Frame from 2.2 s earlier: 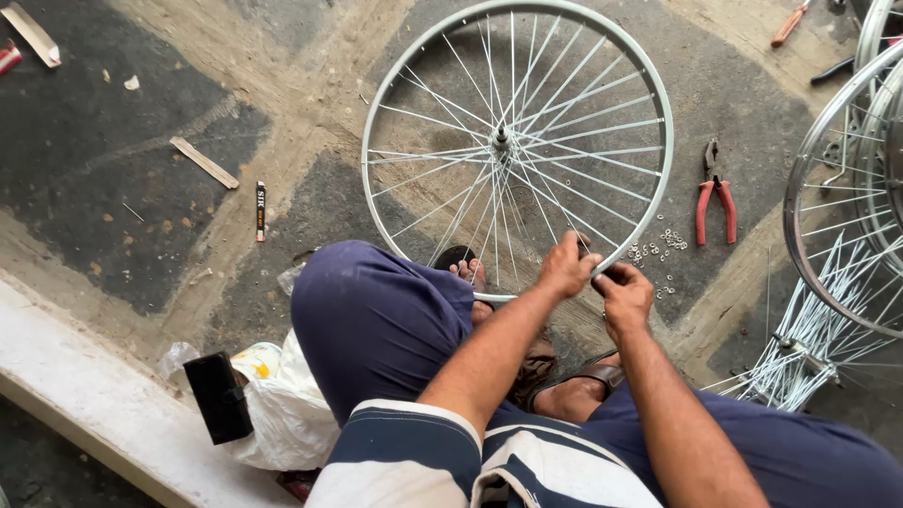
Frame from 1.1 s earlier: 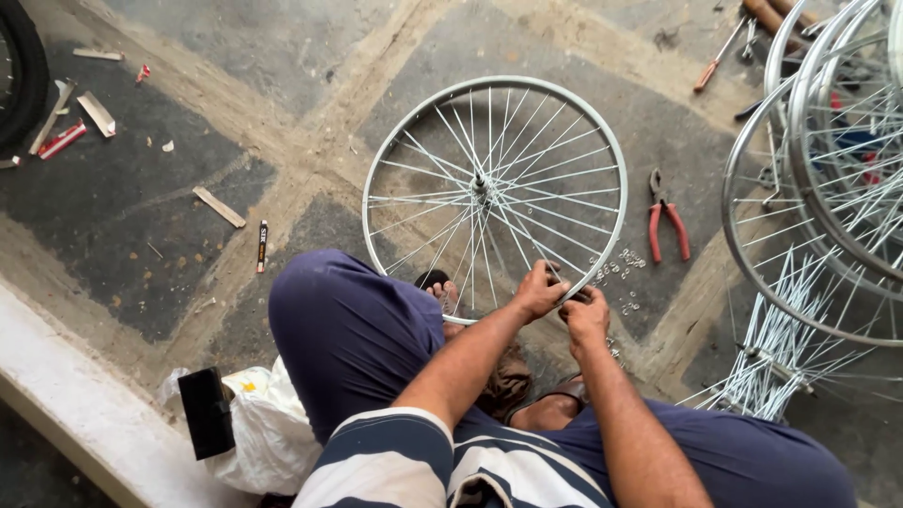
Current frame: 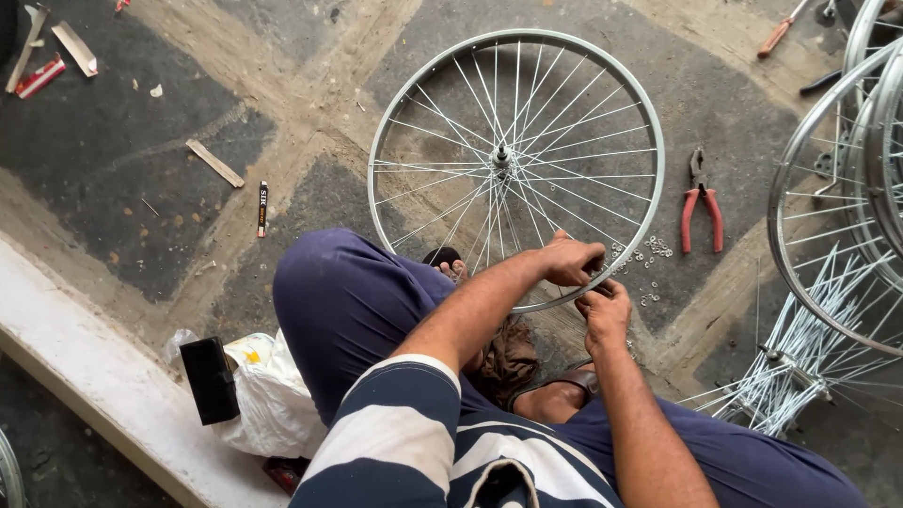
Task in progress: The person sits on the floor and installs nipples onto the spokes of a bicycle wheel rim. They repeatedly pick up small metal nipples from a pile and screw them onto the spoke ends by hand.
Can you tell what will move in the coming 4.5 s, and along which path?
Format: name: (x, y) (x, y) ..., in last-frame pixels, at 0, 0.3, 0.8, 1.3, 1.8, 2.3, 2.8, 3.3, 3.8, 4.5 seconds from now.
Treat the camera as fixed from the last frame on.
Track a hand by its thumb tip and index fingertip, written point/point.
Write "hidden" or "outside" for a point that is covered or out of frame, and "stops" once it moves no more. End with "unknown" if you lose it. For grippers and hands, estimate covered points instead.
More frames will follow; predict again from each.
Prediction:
silver spoked bicycle wheel: (512, 167) (511, 165) (512, 164) (521, 167) (522, 164) (517, 167) (520, 176) (529, 188) (521, 183) (514, 168)
left hand: (585, 282)/(597, 267) (595, 277)/(598, 266) (598, 266)/(602, 261) (529, 218)/(532, 217) (526, 199)/(505, 196) (516, 195)/(513, 207) (507, 257)/(504, 245) (555, 300)/(544, 291) (574, 286)/(563, 279) (569, 266)/(560, 260)
right hand: (584, 291)/(597, 275) (587, 287)/(600, 274) (591, 289)/(607, 269) (584, 285)/(623, 263) (583, 283)/(628, 259) (576, 283)/(628, 264) (580, 292)/(623, 269) (585, 301)/(626, 280) (617, 301)/(628, 286) (619, 288)/(624, 290)

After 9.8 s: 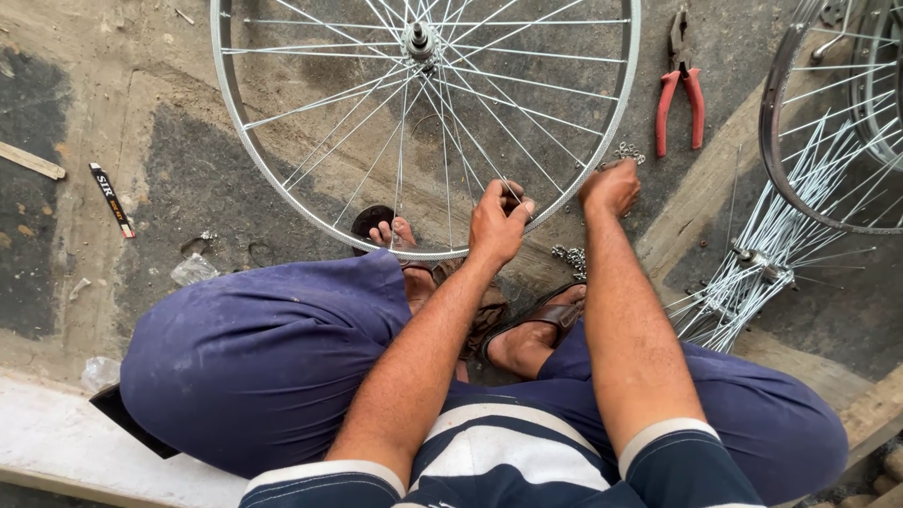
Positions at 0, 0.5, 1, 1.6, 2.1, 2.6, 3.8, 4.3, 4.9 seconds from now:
silver spoked bicycle wheel: (425, 49) (425, 50) (421, 50) (417, 57) (426, 61) (456, 83) (438, 55) (426, 55) (432, 28)
left hand: (529, 207)/(519, 195) (529, 207)/(518, 196) (528, 204)/(518, 191) (525, 209)/(515, 196) (523, 214)/(512, 201) (541, 218)/(529, 202) (535, 222)/(527, 208) (540, 206)/(533, 197) (548, 193)/(538, 191)
right hand: (613, 173)/(607, 170) (616, 168)/(600, 172) (608, 182)/(613, 177) (557, 243)/(559, 245) (556, 241)/(559, 241) (621, 281)/(627, 273) (562, 243)/(560, 243) (599, 233)/(600, 231) (570, 249)/(574, 237)

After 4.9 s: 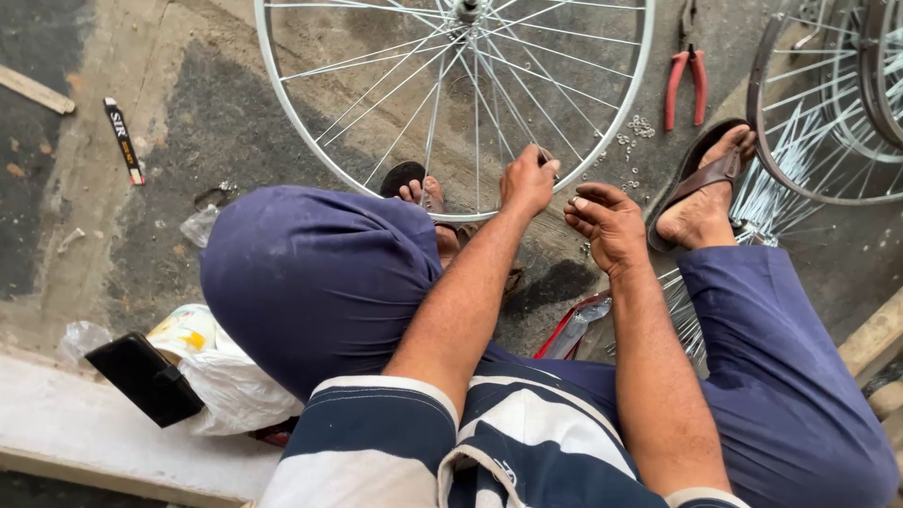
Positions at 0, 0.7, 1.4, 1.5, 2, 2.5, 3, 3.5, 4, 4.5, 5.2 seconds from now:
silver spoked bicycle wheel: (463, 20) (468, 25) (468, 36) (468, 40) (474, 47) (481, 42) stops
left hand: (556, 163)/(546, 164) (568, 169)/(555, 164) (561, 175)/(550, 170) (559, 178)/(547, 171) (561, 186)/(548, 168) (566, 183)/(547, 162) stops

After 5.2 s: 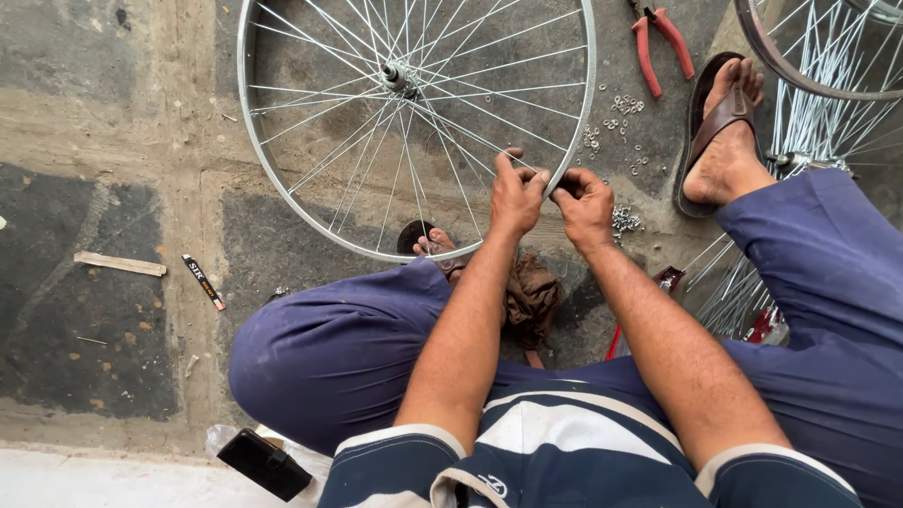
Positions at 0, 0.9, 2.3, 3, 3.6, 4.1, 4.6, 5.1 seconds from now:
silver spoked bicycle wheel: (412, 87) (409, 84) (408, 79) (402, 75) (397, 73) (401, 65) (394, 69) (395, 70)
right hand: (557, 187)/(555, 176) (554, 189)/(554, 176) (550, 181)/(559, 172) (596, 159)/(602, 143) (582, 202)/(581, 198) (581, 155)/(581, 154) (582, 156)/(583, 151) (589, 136)/(594, 130)

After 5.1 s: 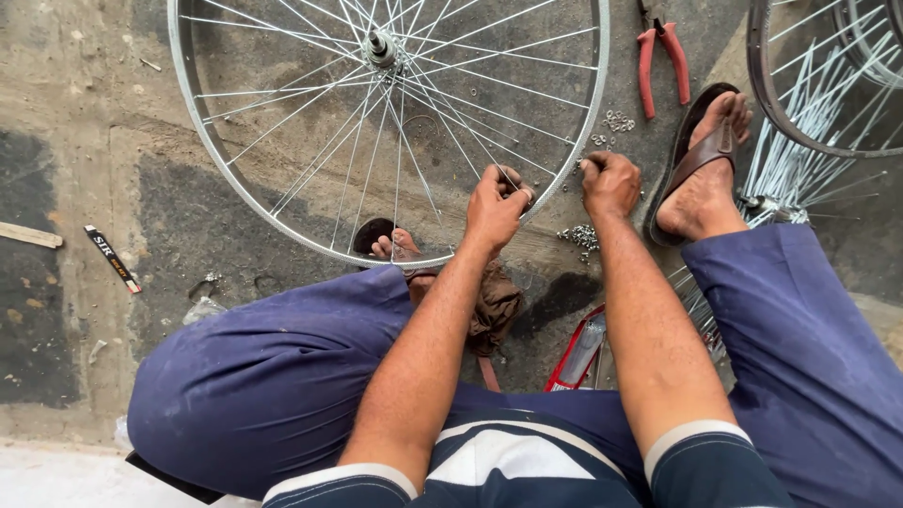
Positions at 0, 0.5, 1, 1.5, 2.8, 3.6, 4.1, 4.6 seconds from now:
small metal spoke nipple: hidden hidden hidden (542, 184) (560, 213) (560, 197) hidden hidden
left hand: (526, 193)/(517, 181) (528, 191)/(518, 180) (525, 193)/(518, 180) (539, 173)/(545, 175) (539, 175)/(529, 165) (541, 174)/(531, 168) (541, 176)/(533, 168) (550, 182)/(532, 157)
right hand: (584, 163)/(589, 157) (587, 164)/(594, 163) (582, 167)/(585, 164) (548, 187)/(553, 184) (560, 218)/(564, 209) (559, 200)/(577, 196) (558, 199)/(563, 189) (559, 199)/(562, 186)

